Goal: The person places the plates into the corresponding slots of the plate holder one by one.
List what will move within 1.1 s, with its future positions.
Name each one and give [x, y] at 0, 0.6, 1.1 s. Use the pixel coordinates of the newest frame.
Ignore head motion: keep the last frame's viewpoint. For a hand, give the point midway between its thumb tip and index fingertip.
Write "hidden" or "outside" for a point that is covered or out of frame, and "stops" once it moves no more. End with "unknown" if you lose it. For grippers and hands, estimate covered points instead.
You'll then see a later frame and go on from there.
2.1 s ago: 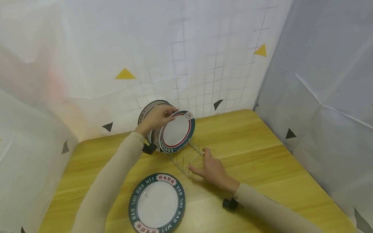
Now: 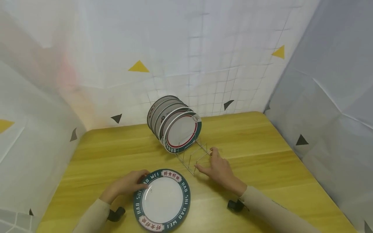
white plate with teal HAO SHI HAO WEI rim: [162, 201] [161, 158] [176, 124]
left hand: [155, 180] [155, 144] [170, 108]

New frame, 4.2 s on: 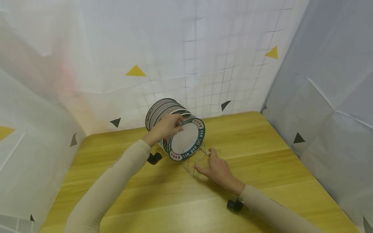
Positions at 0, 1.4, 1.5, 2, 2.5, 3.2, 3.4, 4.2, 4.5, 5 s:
white plate with teal rim and red ring: [182, 120] [182, 120] [182, 120] [182, 120] [182, 120] [182, 120] [182, 120] [179, 125] [179, 126] [177, 129]
white plate with teal HAO SHI HAO WEI rim: [186, 139] [187, 139] [187, 139] [187, 139] [187, 139] [187, 139] [187, 139] [186, 140] [184, 142] [180, 147]
metal wire plate rack: [192, 160] [192, 160] [192, 160] [192, 160] [192, 160] [192, 160] [192, 160] [191, 159] [188, 162] [183, 165]
left hand: [188, 126] [178, 179] [177, 186] unknown
right hand: [205, 158] [206, 158] [206, 158] [209, 158] [212, 160] [209, 152] [208, 150] [207, 152] [205, 158] [199, 167]

